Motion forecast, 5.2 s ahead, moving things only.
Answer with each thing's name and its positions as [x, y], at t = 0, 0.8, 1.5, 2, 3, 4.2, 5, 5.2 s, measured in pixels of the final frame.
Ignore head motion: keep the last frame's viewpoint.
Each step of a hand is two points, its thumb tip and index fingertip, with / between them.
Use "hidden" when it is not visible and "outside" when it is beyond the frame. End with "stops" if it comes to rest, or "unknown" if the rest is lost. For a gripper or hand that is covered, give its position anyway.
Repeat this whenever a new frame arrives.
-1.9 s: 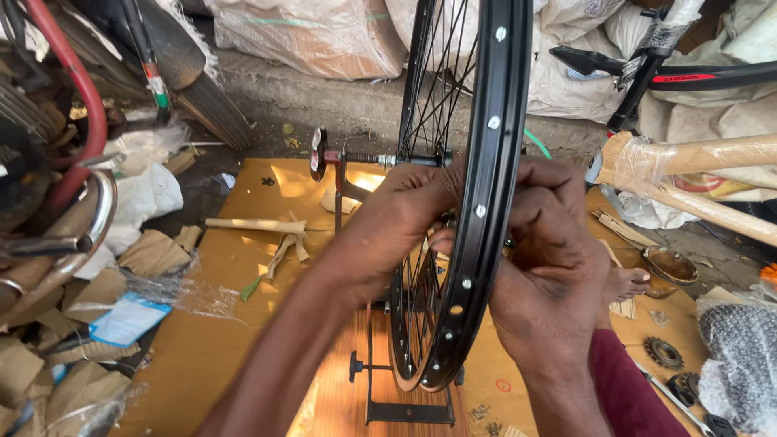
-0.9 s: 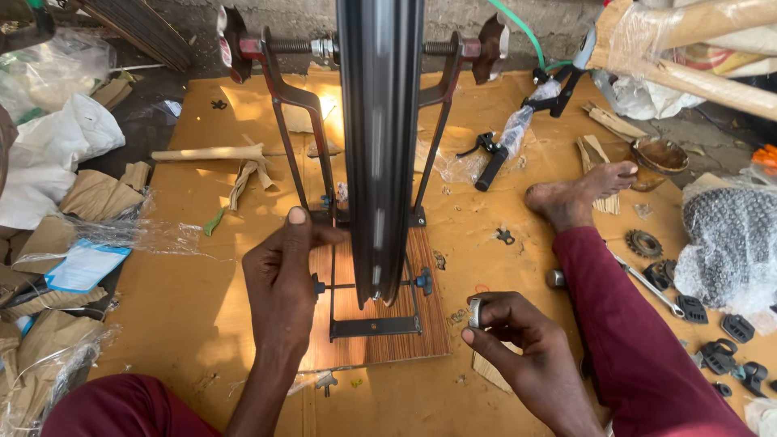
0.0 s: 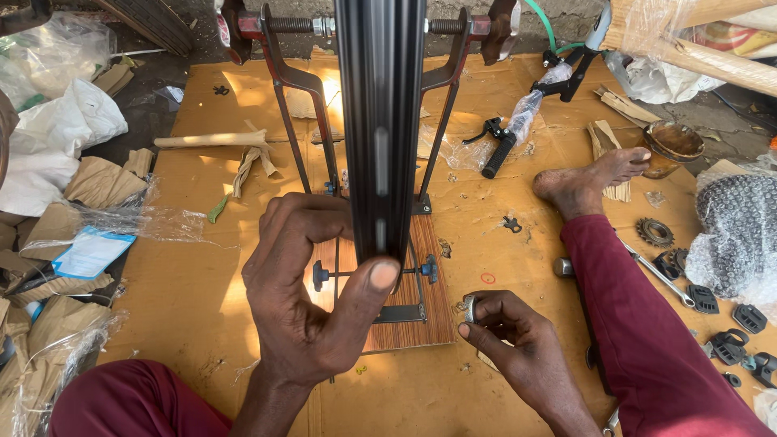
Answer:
round silver spoke wrench: [469, 310] [477, 253] [473, 251] [473, 259] [465, 273] [455, 276] stops
left hand: [385, 260]/[361, 240] [384, 254]/[360, 243] [384, 254]/[363, 244] [355, 216]/[313, 109] [390, 285]/[373, 269] [313, 243]/[337, 236] [379, 283]/[361, 266] [382, 283]/[367, 269]
right hand: [466, 329]/[474, 323] [489, 253]/[470, 270] [479, 254]/[462, 271] [480, 258]/[468, 283] [470, 275]/[458, 293] [460, 276]/[450, 294] [459, 281]/[449, 299] [457, 282]/[448, 301]

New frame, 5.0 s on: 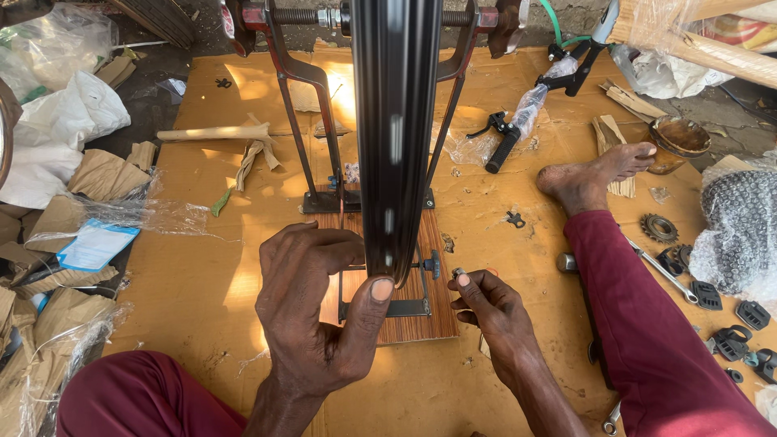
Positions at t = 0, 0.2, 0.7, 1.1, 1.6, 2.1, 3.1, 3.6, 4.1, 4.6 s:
black spoked bicycle wheel: [395, 127] [393, 126] [396, 128] [392, 127] [382, 122] [381, 108] [365, 107] [397, 93] [407, 44] [422, 23]
round silver spoke wrench: [459, 274] [458, 275] [457, 277] [460, 276] [462, 274] [459, 267] [444, 260] [436, 244] [370, 81] outside
left hand: [383, 277]/[365, 260] [386, 277]/[371, 263] [375, 294]/[367, 275] [378, 292]/[376, 280] [389, 286]/[367, 263] [382, 281]/[377, 271] [379, 294]/[367, 263] [386, 287]/[378, 253] [396, 225]/[363, 179] [363, 50]/outside
right hand: [462, 276]/[451, 293] [460, 277]/[450, 296] [460, 278]/[450, 296] [463, 277]/[453, 296] [464, 275]/[455, 295] [454, 279]/[461, 271] [438, 285]/[480, 221] [427, 276]/[448, 218] [392, 114]/[377, 60] outside

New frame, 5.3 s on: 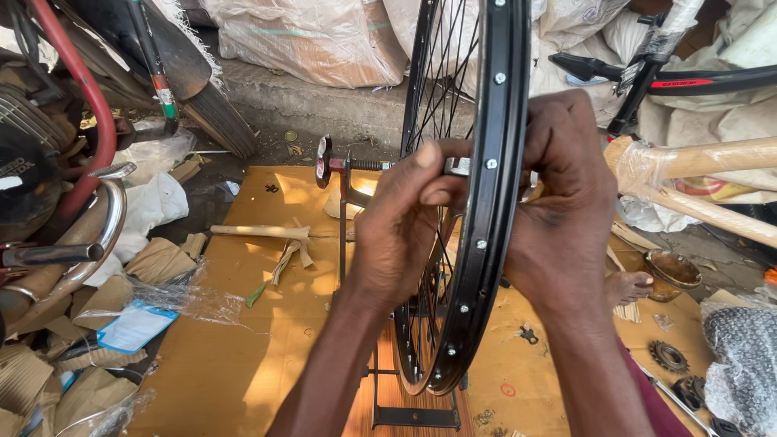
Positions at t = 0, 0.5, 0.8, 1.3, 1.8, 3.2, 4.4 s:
black spoked bicycle wheel: [480, 182] [475, 181] [477, 190] [478, 188] [484, 200] [478, 185] [481, 196]
round silver spoke wrench: [459, 166] [456, 162] [456, 175] [463, 168] [459, 129] [464, 139] [453, 190]
left hand: [428, 149]/[478, 163] [395, 171]/[447, 171] [461, 327]/[450, 296] [468, 295]/[459, 265] [489, 168]/[468, 99] [418, 236]/[428, 208] [485, 222]/[463, 172]
right hand: [441, 175]/[498, 156] [440, 171]/[488, 166] [446, 188]/[489, 181] [460, 173]/[492, 174] [491, 148]/[474, 134] [453, 142]/[508, 154] [503, 183]/[479, 178]

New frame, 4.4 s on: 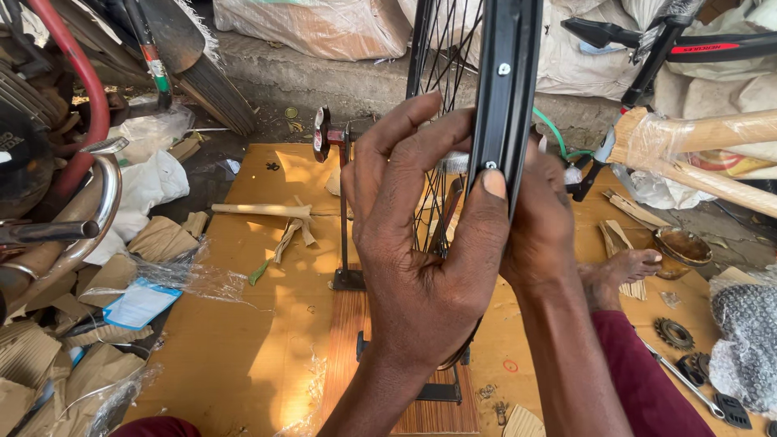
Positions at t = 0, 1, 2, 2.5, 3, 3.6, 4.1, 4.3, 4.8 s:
black spoked bicycle wheel: [486, 164] [480, 151] [479, 137] [480, 140] [480, 137] [481, 133] [485, 142] stops
round silver spoke wrench: [456, 161] hidden [459, 126] [551, 134] [510, 140] [463, 147] [464, 169] hidden hidden
left hand: [489, 192]/[466, 138] [466, 118]/[474, 190] [493, 308]/[446, 235] [512, 267]/[452, 172] [519, 234]/[453, 136] [451, 159]/[454, 123] [428, 148]/[483, 164] [459, 138]/[511, 165] [464, 137]/[511, 158]
right hand: [510, 153]/[484, 148] [471, 195]/[485, 184] [470, 133]/[509, 121] [535, 143]/[540, 104] [495, 161]/[493, 151] [496, 172]/[510, 147] [441, 187]/[490, 161] [460, 204]/[493, 155] [474, 211]/[494, 162]

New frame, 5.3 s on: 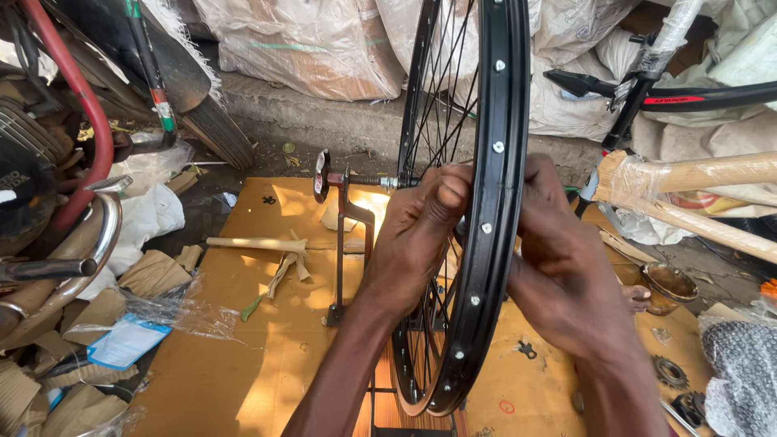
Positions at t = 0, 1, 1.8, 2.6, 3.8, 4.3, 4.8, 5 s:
round silver spoke wrench: hidden [459, 226] hidden [459, 225] [529, 212] [505, 265] [461, 216] [451, 222]
left hand: [448, 194]/[475, 212] [472, 182]/[463, 212] [504, 305]/[452, 197] [487, 277]/[457, 188] [472, 333]/[452, 276] [475, 308]/[459, 247] [483, 299]/[454, 232] [484, 290]/[423, 216]
right hand: [466, 246]/[461, 185] [451, 248]/[492, 250] [488, 236]/[472, 231] [448, 237]/[475, 210] [511, 223]/[512, 200] [505, 277]/[499, 252] [471, 224]/[478, 202] [477, 209]/[453, 196]

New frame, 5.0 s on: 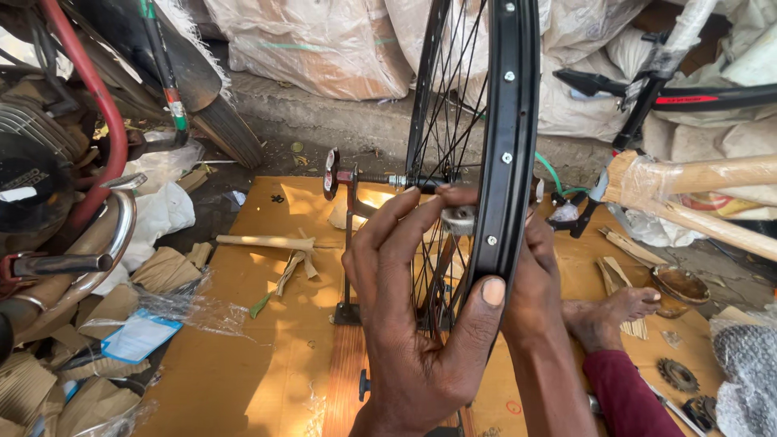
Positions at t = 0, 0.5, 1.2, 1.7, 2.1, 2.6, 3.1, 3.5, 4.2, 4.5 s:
black spoked bicycle wheel: [488, 188] [485, 191] [486, 204] [485, 199] [489, 198] [487, 193] [487, 200] [485, 203] [485, 200] [484, 186]
round silver spoke wrench: [459, 220] [467, 200] hidden hidden hidden [470, 207] [466, 233] [544, 178] hidden hidden
left hand: [493, 287]/[432, 213] [433, 234]/[454, 179] [449, 203]/[457, 201] [496, 342]/[450, 258] [522, 293]/[462, 178] [436, 192]/[488, 195] [480, 194]/[490, 222] [514, 357]/[451, 268] [527, 270]/[463, 162] [525, 277]/[466, 159]
right hand: [485, 207]/[461, 194] [454, 206]/[493, 192] [468, 241]/[498, 232] [480, 291]/[481, 264] [501, 233]/[479, 189] [488, 224]/[511, 205] [464, 250]/[490, 242] [521, 223]/[557, 184] [498, 205]/[498, 173] [480, 197]/[485, 173]

